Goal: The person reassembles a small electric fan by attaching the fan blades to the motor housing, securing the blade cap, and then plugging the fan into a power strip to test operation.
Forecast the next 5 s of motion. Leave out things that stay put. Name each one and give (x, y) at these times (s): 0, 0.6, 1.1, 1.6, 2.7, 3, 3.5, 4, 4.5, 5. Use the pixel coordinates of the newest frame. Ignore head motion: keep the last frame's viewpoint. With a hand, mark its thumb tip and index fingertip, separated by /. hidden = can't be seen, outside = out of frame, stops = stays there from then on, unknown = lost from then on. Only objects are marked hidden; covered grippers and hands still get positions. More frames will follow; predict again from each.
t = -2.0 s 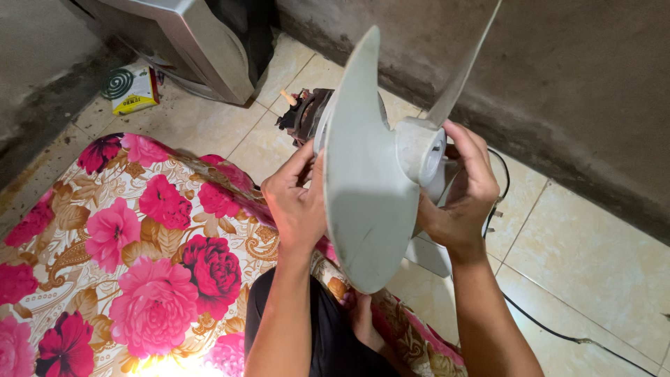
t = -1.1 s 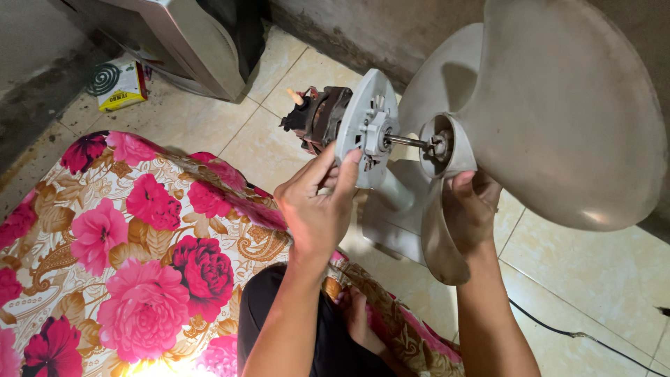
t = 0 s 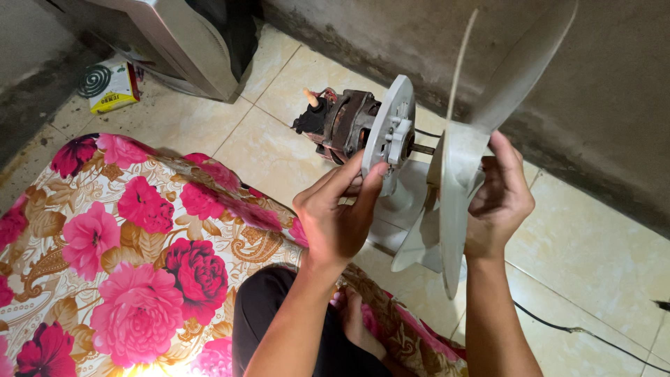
grey three-blade fan propeller: (461, 155) (413, 146) (366, 141) (354, 132) (329, 138) (337, 142) (334, 142) (335, 142) (343, 142) (343, 135)
table fan body with exposed motor: (385, 136) (351, 136) (345, 104) (292, 150) (290, 127) (292, 129) (298, 115) (295, 128) (312, 110) (287, 161)
left hand: (380, 168)/(371, 142) (352, 167)/(347, 144) (334, 199)/(310, 165) (230, 221)/(278, 143) (271, 181)/(259, 170) (276, 188)/(271, 163) (276, 189)/(267, 181) (281, 184)/(274, 159) (285, 196)/(273, 193) (254, 180)/(270, 145)
right hand: (445, 173)/(493, 130) (397, 174)/(439, 118) (361, 171)/(390, 111) (353, 163)/(376, 110) (374, 159)/(382, 118) (359, 167)/(370, 122) (355, 171)/(371, 125) (342, 174)/(353, 122) (350, 162)/(365, 120) (350, 159)/(363, 114)

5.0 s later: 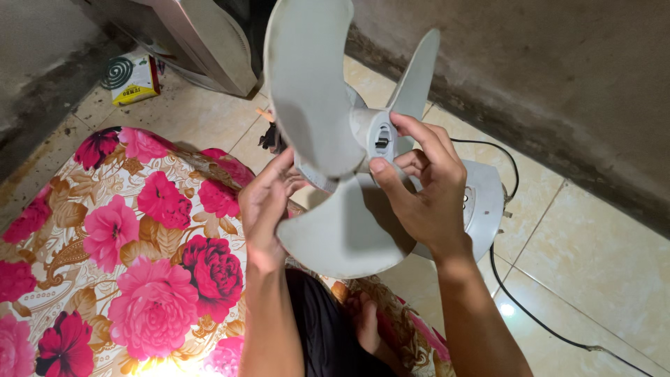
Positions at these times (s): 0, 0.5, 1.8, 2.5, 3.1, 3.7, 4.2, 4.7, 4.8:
grey three-blade fan propeller: (371, 137) (374, 136) (456, 143) (495, 155) (503, 159) (509, 163) (501, 162) (496, 162) (494, 160)
table fan body with exposed motor: (311, 162) (319, 147) (403, 144) (447, 155) (455, 156) (464, 155) (455, 154) (447, 156) (445, 154)
round grey blade cap: hidden (474, 283) (474, 283) (474, 283) (471, 281) (467, 280) (475, 277) (516, 255) (519, 248)
left hand: (278, 180)/(293, 145) (327, 227)/(295, 139) (424, 235)/(392, 159) (466, 249)/(431, 176) (478, 256)/(466, 197) (476, 261)/(443, 184) (468, 259)/(434, 185) (462, 261)/(429, 186) (459, 260)/(429, 186)
right hand: (377, 162)/(392, 116) (379, 157)/(396, 118) (478, 218)/(499, 182) (518, 255)/(546, 229) (464, 265)/(479, 247) (459, 285)/(468, 263) (462, 272)/(475, 269) (523, 258)/(510, 247) (525, 254)/(511, 242)

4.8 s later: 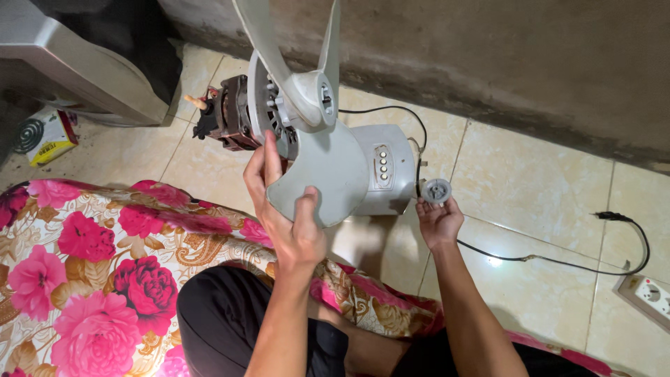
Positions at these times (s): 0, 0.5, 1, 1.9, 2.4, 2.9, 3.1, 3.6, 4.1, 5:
grey three-blade fan propeller: (311, 102) (292, 103) (289, 107) (263, 119) (259, 118) (250, 117) stops
table fan body with exposed motor: (267, 106) (247, 112) (244, 107) (213, 130) (207, 133) (197, 138) (197, 139) (197, 139) (197, 135) (207, 128)
round grey blade cap: (437, 191) (411, 159) (385, 126) (295, 126) (286, 138) (280, 135) (271, 146) (278, 134) (274, 116) (265, 112)
left hand: (311, 193)/(270, 138) (293, 196)/(249, 138) (270, 194)/(242, 136) (239, 217)/(217, 154) (232, 217)/(210, 154) (228, 219)/(203, 155) (227, 219)/(203, 157) (230, 220)/(204, 158) (233, 221)/(202, 157) (242, 223)/(210, 153)
right hand: (449, 196)/(436, 189) (428, 165)/(411, 151) (407, 133)/(386, 116) (340, 147)/(311, 124) (329, 161)/(308, 132) (319, 152)/(306, 112) (287, 171)/(303, 122) (308, 142)/(313, 112) (303, 131)/(307, 94) (292, 128)/(298, 90)

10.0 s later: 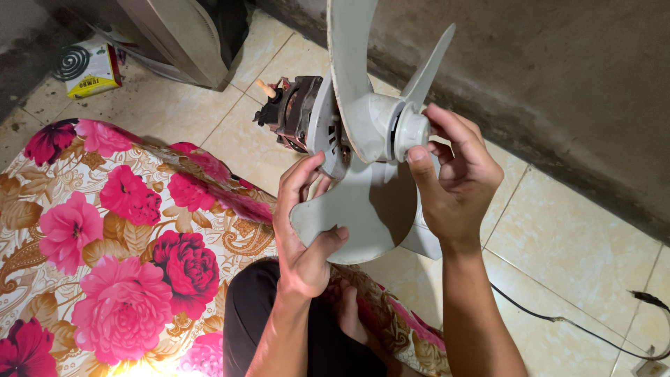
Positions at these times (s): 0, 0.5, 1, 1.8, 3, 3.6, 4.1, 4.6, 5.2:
grey three-blade fan propeller: (374, 129) (375, 130) (374, 129) (345, 125) (325, 130) (329, 129) (328, 129) (331, 131) (333, 132)
table fan body with exposed motor: (325, 128) (325, 129) (325, 128) (285, 145) (314, 94) (318, 91) stops
round grey blade cap: (411, 132) (410, 134) (409, 134) (371, 129) (349, 137) stops
left hand: (337, 240)/(317, 156) (338, 240)/(318, 156) (333, 217)/(315, 156) (290, 218)/(269, 153) (265, 230)/(251, 154) (266, 227)/(253, 152) stops
right hand: (412, 148)/(432, 109) (410, 150)/(425, 115) (408, 151)/(423, 114) (371, 150)/(391, 108) (341, 158)/(358, 120) (346, 154)/(374, 108) (344, 152)/(371, 109) (349, 149)/(362, 114) (351, 152)/(368, 119)

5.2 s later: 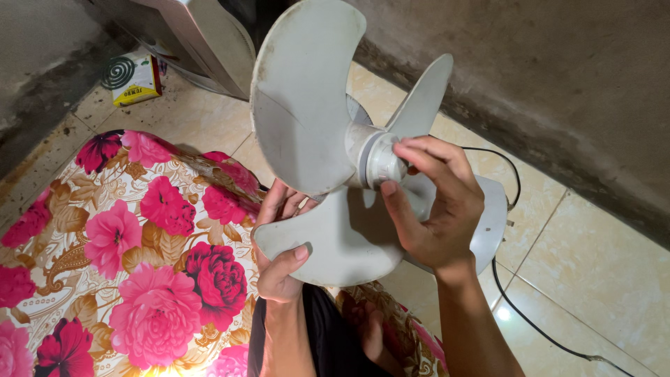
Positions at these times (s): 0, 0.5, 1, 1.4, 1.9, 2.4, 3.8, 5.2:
right hand: (383, 180)/(403, 148) (384, 187)/(413, 144) (380, 181)/(411, 137) (383, 186)/(406, 145) (381, 180)/(403, 147) (381, 183)/(410, 139) (386, 181)/(402, 147) (382, 185)/(415, 144)

